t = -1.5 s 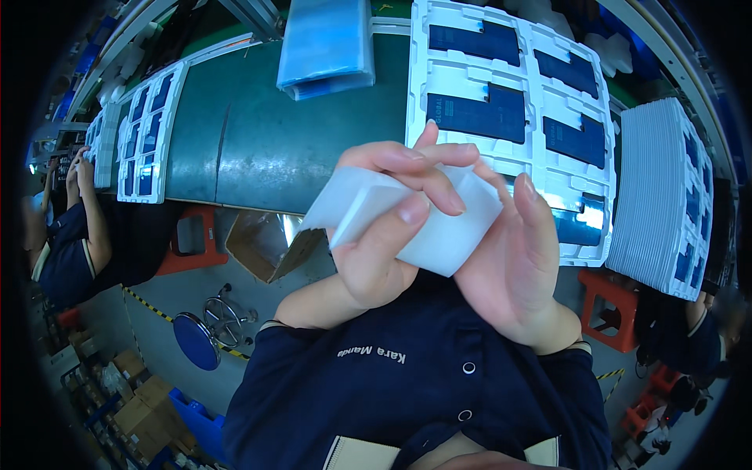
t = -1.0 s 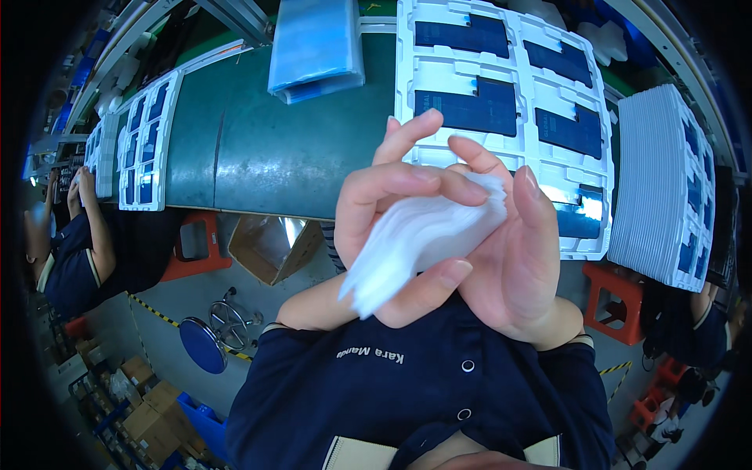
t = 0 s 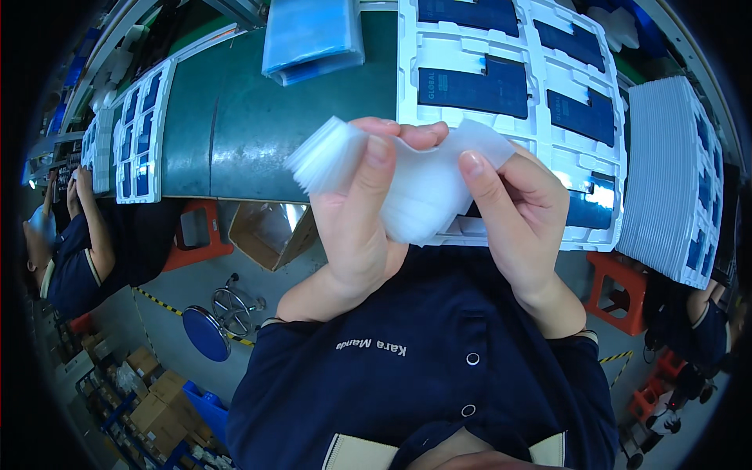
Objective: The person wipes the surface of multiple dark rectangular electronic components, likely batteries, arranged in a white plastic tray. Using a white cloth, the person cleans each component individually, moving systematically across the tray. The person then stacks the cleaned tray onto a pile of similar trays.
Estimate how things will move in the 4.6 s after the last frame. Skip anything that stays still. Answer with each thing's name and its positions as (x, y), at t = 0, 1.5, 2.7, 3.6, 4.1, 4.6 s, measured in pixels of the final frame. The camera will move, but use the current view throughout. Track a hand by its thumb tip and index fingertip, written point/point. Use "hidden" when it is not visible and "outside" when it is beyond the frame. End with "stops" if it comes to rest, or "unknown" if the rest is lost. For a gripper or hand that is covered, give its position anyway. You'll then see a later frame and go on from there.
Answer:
stack of thin white sheets: (394, 179) (413, 295) (435, 200) (421, 182) (414, 115) (429, 45)
dark L-shaped battery: (474, 209) (484, 284) (495, 195) (480, 198) stops
dark L-shaped battery: (475, 89) (475, 89) (475, 89) (507, 189) (492, 137) (482, 93)
thin translucent white sheet: (479, 146) (477, 192) hidden hidden hidden hidden
thin translucent white sheet: hidden hidden (540, 110) (473, 83) (481, 87) hidden
left hand: (374, 151)/(388, 126) (414, 285)/(403, 276) (425, 207)/(450, 176) (410, 170)/(419, 160) (429, 128)/(425, 116) (453, 55)/(458, 33)
right hand: (458, 168)/(457, 156) (524, 173)/(519, 161) (593, 141)/(591, 123) (517, 84)/(518, 67) (519, 84)/(519, 57) (540, 46)/(531, 33)

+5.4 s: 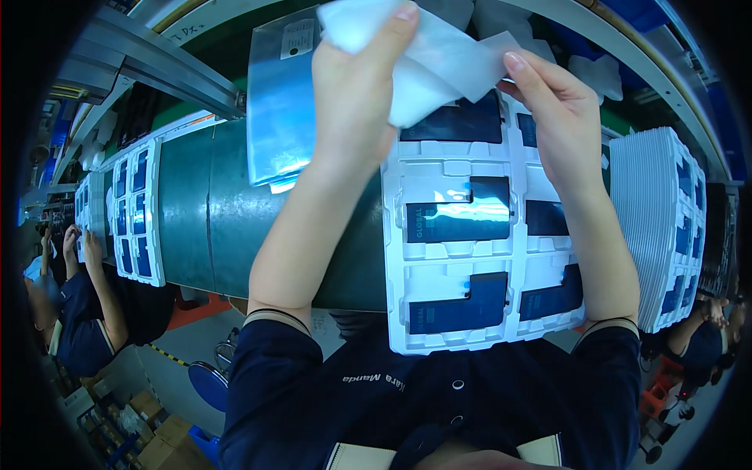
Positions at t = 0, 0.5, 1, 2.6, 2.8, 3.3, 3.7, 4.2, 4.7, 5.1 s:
stack of thin white sheets: (394, 59) (420, 106) (386, 151) (514, 76) (499, 45) (527, 120) (524, 178) (521, 160) (520, 107) (549, 95)
dark L-shaped battery: (458, 122) (468, 105) (456, 196) hidden (460, 121) stops
dark L-shaped battery: (553, 133) (553, 133) (553, 133) (553, 133) (553, 133) (569, 129) (572, 208) (566, 192) (557, 130) (560, 134)
thin translucent white sheet: (468, 59) (493, 51) (456, 110) hidden hidden hidden hidden hidden hidden hidden
thin translucent white sheet: hidden hidden hidden (554, 93) (568, 68) (587, 61) (539, 117) (537, 119) hidden hidden
left hand: (418, 17)/(424, 17) (424, 126)/(416, 100) (394, 187)/(390, 164) (524, 28)/(522, 42) (541, 70)/(529, 66) (531, 133)/(516, 116) (531, 198)/(530, 178) (527, 177)/(523, 163) (533, 130)/(520, 108) (577, 49)/(571, 58)
right hand: (514, 66)/(499, 55) (520, 71)/(516, 60) (482, 112)/(484, 99) (562, 100)/(548, 86) (599, 98)/(590, 84) (616, 80)/(613, 66) (564, 116)/(558, 102) (562, 116)/(559, 103) (587, 95)/(576, 84) (588, 134)/(576, 105)

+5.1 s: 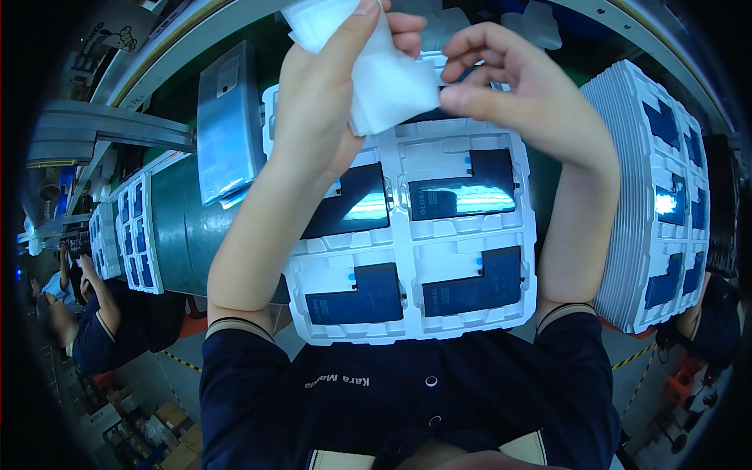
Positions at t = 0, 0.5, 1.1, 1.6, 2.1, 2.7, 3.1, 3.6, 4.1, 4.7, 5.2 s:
stack of thin white sheets: (370, 65) (376, 71) (436, 203) (408, 270) (417, 247) (435, 193) (392, 292) (394, 295) (456, 293) (443, 383) (446, 375)
dark L-shaped battery: (463, 194) (463, 194) (473, 190) (475, 288) (472, 270) (476, 192) (465, 191) stops
dark L-shaped battery: (472, 290) (472, 290) (472, 290) (472, 290) (472, 290) (472, 290) (472, 290) (472, 290) (489, 274) (478, 362) (484, 356)
thin translucent white sheet: hidden (449, 62) (517, 116) (461, 177) (460, 179) hidden hidden hidden hidden hidden hidden
thin translucent white sheet: hidden hidden hidden hidden hidden hidden hidden (454, 289) (537, 252) (475, 290) (465, 289)
left hand: (372, 0)/(396, 12) (341, 15)/(369, 19) (426, 212)/(415, 186) (410, 275)/(414, 262) (421, 262)/(425, 247) (451, 202)/(451, 169) (388, 292)/(424, 224) (380, 270)/(414, 247) (430, 302)/(435, 282) (401, 373)/(424, 369) (409, 364)/(428, 360)
right hand: (449, 86)/(445, 60) (476, 69)/(465, 52) (550, 125)/(549, 110) (497, 167)/(498, 159) (496, 174)/(493, 157) (535, 154)/(528, 144) (446, 321)/(463, 265) (479, 277)/(480, 256) (565, 253)/(572, 240) (520, 273)/(511, 265) (505, 277)/(499, 262)

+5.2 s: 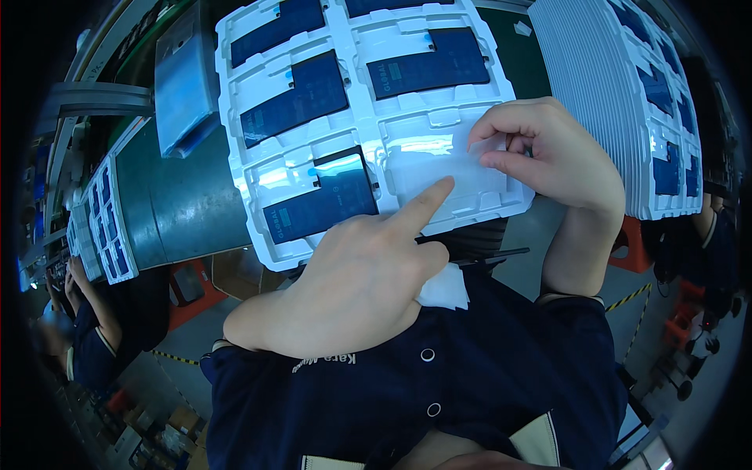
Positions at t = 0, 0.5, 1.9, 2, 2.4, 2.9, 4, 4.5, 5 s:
stack of thin white sheets: (444, 288) (421, 193) (397, 209) (400, 206) (190, 214) (204, 205) (185, 199) (184, 206) (199, 198)
dark L-shaped battery: (488, 255) (492, 176) (464, 171) stops
white plastic tray of batteries: (660, 96) (660, 96) (660, 96) (660, 96) (660, 96) (657, 102) (673, 98) (674, 83) (577, 87)
left hand: (397, 280)/(419, 269) (409, 207)/(430, 192) (364, 217)/(402, 173) (362, 215)/(402, 170) (231, 194)/(229, 166) (234, 187)/(236, 163) (213, 180)/(215, 157) (208, 186)/(209, 164) (219, 182)/(220, 156)
right hand: (493, 160)/(483, 143) (553, 143)/(561, 90) unknown

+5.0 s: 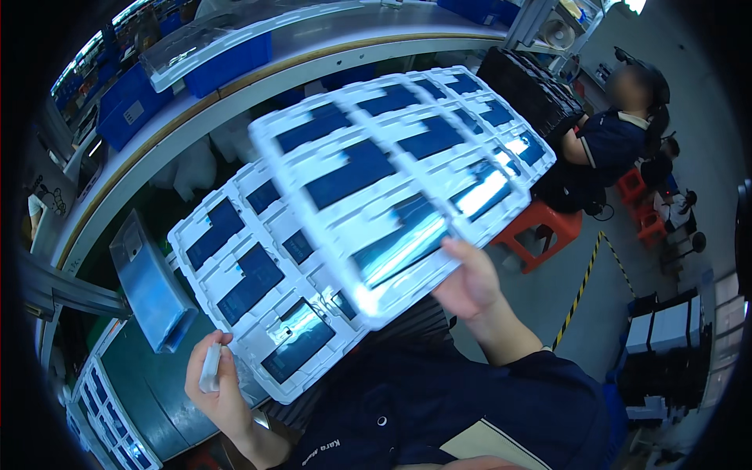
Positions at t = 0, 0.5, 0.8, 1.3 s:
stack of thin white sheets: (211, 367) (213, 370) (215, 372) (235, 373)
white plastic tray of batteries: (394, 188) (290, 261) (284, 267) (281, 266)
left hand: (222, 352)/(215, 334) (233, 361)/(208, 332) (230, 361)/(205, 339) (246, 362)/(216, 341)
right hand: (447, 241)/(419, 213) (324, 340)/(296, 336) (328, 402)/(314, 409) (366, 247)/(378, 203)

